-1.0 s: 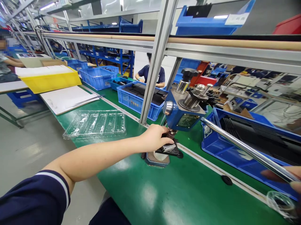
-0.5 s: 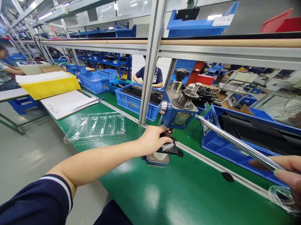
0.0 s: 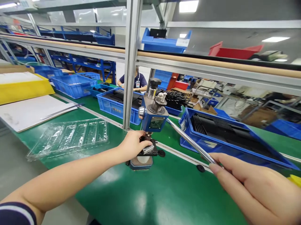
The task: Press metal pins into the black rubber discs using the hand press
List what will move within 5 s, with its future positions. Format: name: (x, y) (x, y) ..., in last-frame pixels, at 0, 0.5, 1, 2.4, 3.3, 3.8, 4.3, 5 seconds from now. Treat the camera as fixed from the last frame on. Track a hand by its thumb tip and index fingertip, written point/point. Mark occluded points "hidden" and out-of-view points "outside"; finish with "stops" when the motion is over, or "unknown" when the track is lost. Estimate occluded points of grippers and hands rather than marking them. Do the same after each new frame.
steel press lever with red knob: (200, 151) (195, 154) (193, 151) (181, 154) (217, 97) stops
black disc and pin assembly: (146, 138) (146, 139) (147, 138) (146, 139) (163, 179) (154, 187) (156, 188) (157, 188)
left hand: (151, 141)/(149, 141) (152, 142)/(150, 140) (152, 142)/(148, 141) (153, 142)/(149, 141) (159, 180)/(159, 171) (153, 184)/(155, 184) stops
right hand: (211, 167)/(199, 157) (202, 171)/(193, 162) (199, 171)/(196, 170) (185, 172)/(183, 163) unknown

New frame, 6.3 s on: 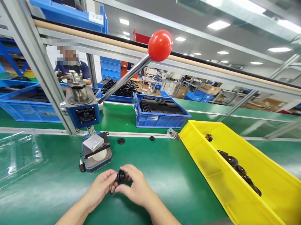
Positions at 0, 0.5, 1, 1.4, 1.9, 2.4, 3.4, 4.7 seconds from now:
black disc and pin assembly: (121, 177) (209, 145) hidden hidden hidden hidden hidden hidden
metal pin with black body: (82, 166) (82, 166) (81, 162) (77, 167) (107, 170) (115, 169) (111, 170) (111, 166)
black rubber disc: (121, 141) (121, 141) (121, 141) (127, 148) (134, 158) (122, 161) (113, 165) (112, 166)
black rubber disc: (152, 138) (152, 138) (152, 138) (152, 138) (152, 138) (152, 138) (152, 138) (130, 159)
left hand: (117, 174)/(118, 179) (92, 187)/(94, 185) (81, 165)/(81, 158) (83, 168)/(81, 166) (111, 178)/(109, 175) (118, 172)/(118, 171) (118, 169)/(115, 171) (117, 169)/(116, 169)
right hand: (117, 188)/(119, 170) (202, 143)/(208, 143) (154, 143)/(157, 138) (116, 144)/(118, 137) (130, 161)/(133, 156) (122, 161)/(122, 155) (116, 184)/(113, 163) (125, 162)/(127, 155)

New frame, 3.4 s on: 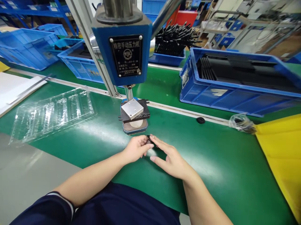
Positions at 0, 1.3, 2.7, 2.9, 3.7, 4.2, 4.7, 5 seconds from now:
metal pin with black body: (147, 143) (148, 139) (150, 148) (151, 148) (150, 145) stops
black rubber disc: (150, 139) (148, 139) (149, 146) (150, 146) (149, 143) stops
black rubber disc: (201, 120) (166, 136) (149, 149) (150, 149) (149, 146) (149, 144) stops
right hand: (152, 159)/(150, 138) (161, 138)/(164, 133) (150, 152)/(153, 143) (150, 152)/(152, 143) (149, 148)/(151, 140) stops

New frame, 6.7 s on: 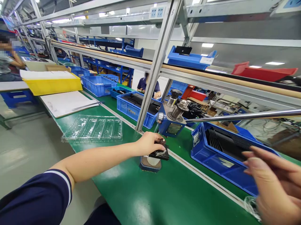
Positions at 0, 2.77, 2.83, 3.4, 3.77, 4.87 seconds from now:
steel press lever with red knob: (254, 116) hidden hidden hidden (204, 167) (197, 165)

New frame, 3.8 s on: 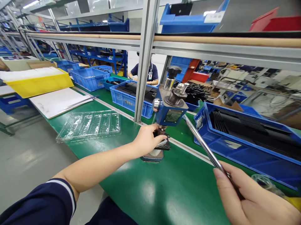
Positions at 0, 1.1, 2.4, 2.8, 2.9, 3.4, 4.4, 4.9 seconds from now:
steel press lever with red knob: (211, 155) (203, 154) (205, 153) (278, 135) (289, 81) stops
metal pin with black body: (160, 131) (160, 132) (159, 130) (157, 150) (159, 163) (163, 182) (162, 184) (153, 182)
black rubber disc: (160, 134) (160, 135) (159, 133) (162, 160) (163, 174) (163, 182) (160, 182) (153, 181)
black rubber disc: (160, 137) (161, 137) (159, 136) (165, 163) (165, 177) (164, 182) (161, 183) (154, 182)
left hand: (165, 135)/(162, 133) (166, 137)/(163, 133) (167, 135)/(161, 134) (162, 155)/(161, 152) (163, 163)/(162, 159) (164, 175)/(164, 179) (160, 169)/(158, 177) (152, 169)/(149, 174)
right hand: (216, 171)/(214, 162) (207, 172)/(207, 178) (221, 179)/(218, 168) unknown

